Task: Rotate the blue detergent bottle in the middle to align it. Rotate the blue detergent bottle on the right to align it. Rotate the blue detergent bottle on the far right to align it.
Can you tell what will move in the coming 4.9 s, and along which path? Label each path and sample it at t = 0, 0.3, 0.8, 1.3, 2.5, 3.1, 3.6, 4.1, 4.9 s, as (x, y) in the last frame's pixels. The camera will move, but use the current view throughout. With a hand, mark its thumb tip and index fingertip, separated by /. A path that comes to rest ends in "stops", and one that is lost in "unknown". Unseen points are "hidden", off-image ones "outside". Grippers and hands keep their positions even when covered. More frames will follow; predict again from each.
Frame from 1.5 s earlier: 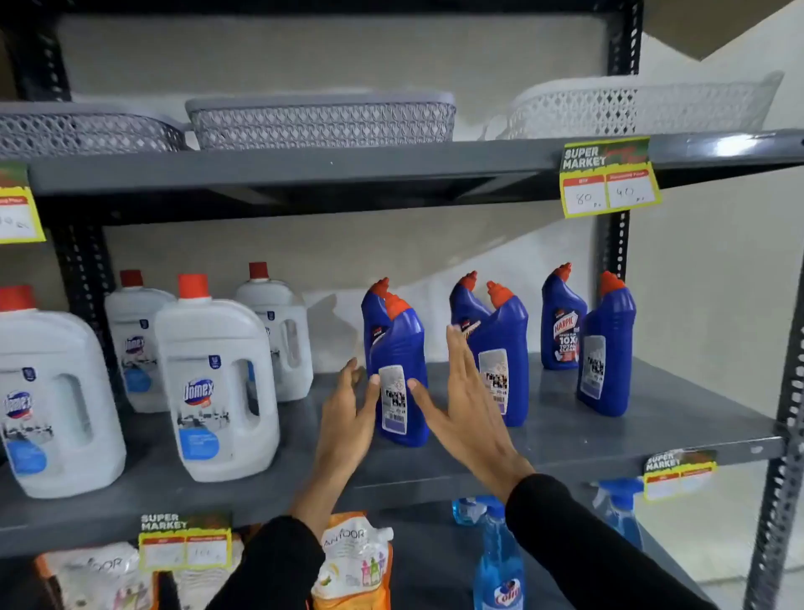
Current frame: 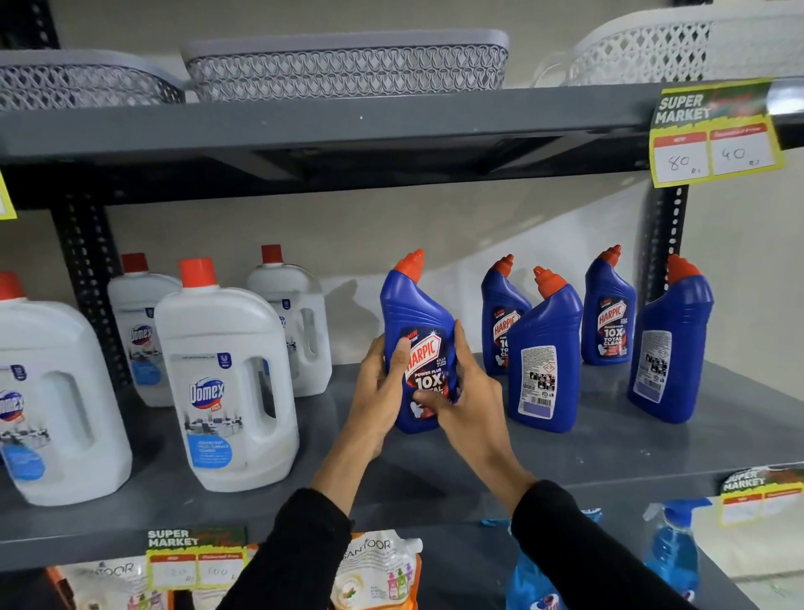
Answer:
blue Harpic bottle with orange cap: (671, 343) (671, 343) (671, 343) (671, 343) (671, 343) (671, 343) (670, 331) (680, 293) (655, 337)
left hand: (410, 340)/(415, 333) (402, 354)/(409, 342) (416, 356)/(387, 328) (534, 378)/(510, 356) (524, 352)/(528, 336) (551, 339)/(525, 308) (641, 364)/(628, 350) (716, 318)/(697, 311) (637, 342)/(642, 325)
right hand: (417, 396)/(454, 326) (428, 397)/(448, 339) (466, 384)/(483, 335) (544, 394)/(563, 361) (541, 395)/(566, 328) (618, 361)/(666, 310) (656, 373)/(687, 338) (670, 345)/(680, 312) (654, 380)/(667, 333)

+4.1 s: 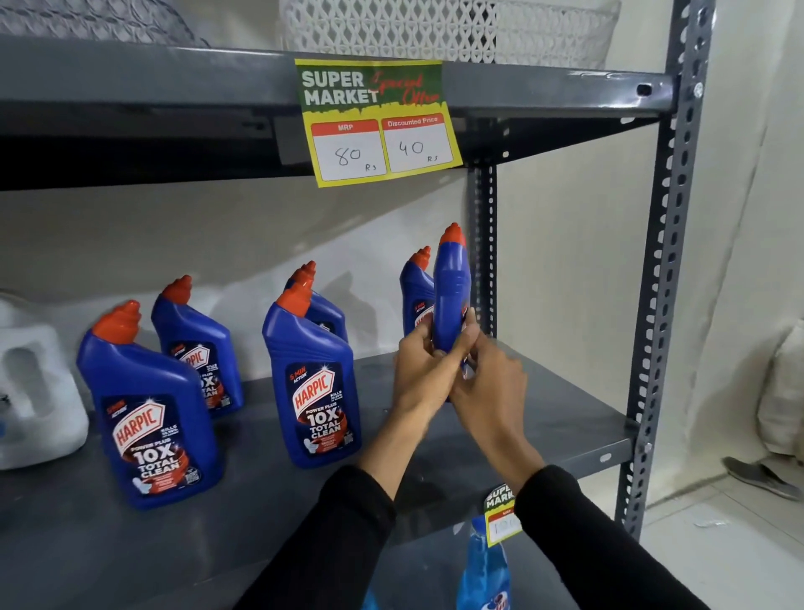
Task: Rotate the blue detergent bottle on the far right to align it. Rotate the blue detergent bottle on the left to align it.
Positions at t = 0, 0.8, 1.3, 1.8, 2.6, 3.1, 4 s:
blue Harpic bottle with orange cap: (312, 380) (312, 380) (312, 380) (312, 380) (312, 380) (312, 380) (329, 384)
blue Harpic bottle with orange cap: (451, 299) (445, 344) (444, 341) (455, 344) (475, 356) stops
left hand: (475, 326)/(466, 318) (429, 351)/(430, 333) (438, 384)/(425, 372) (457, 402)/(437, 382) (463, 411)/(443, 384) (309, 406)/(279, 384) (314, 441)/(309, 418)
right hand: (448, 355)/(457, 318) (445, 390)/(460, 338) (469, 383)/(469, 345) (484, 387)/(482, 354) (538, 394)/(524, 347) (365, 400)/(372, 355) (356, 438)/(358, 405)

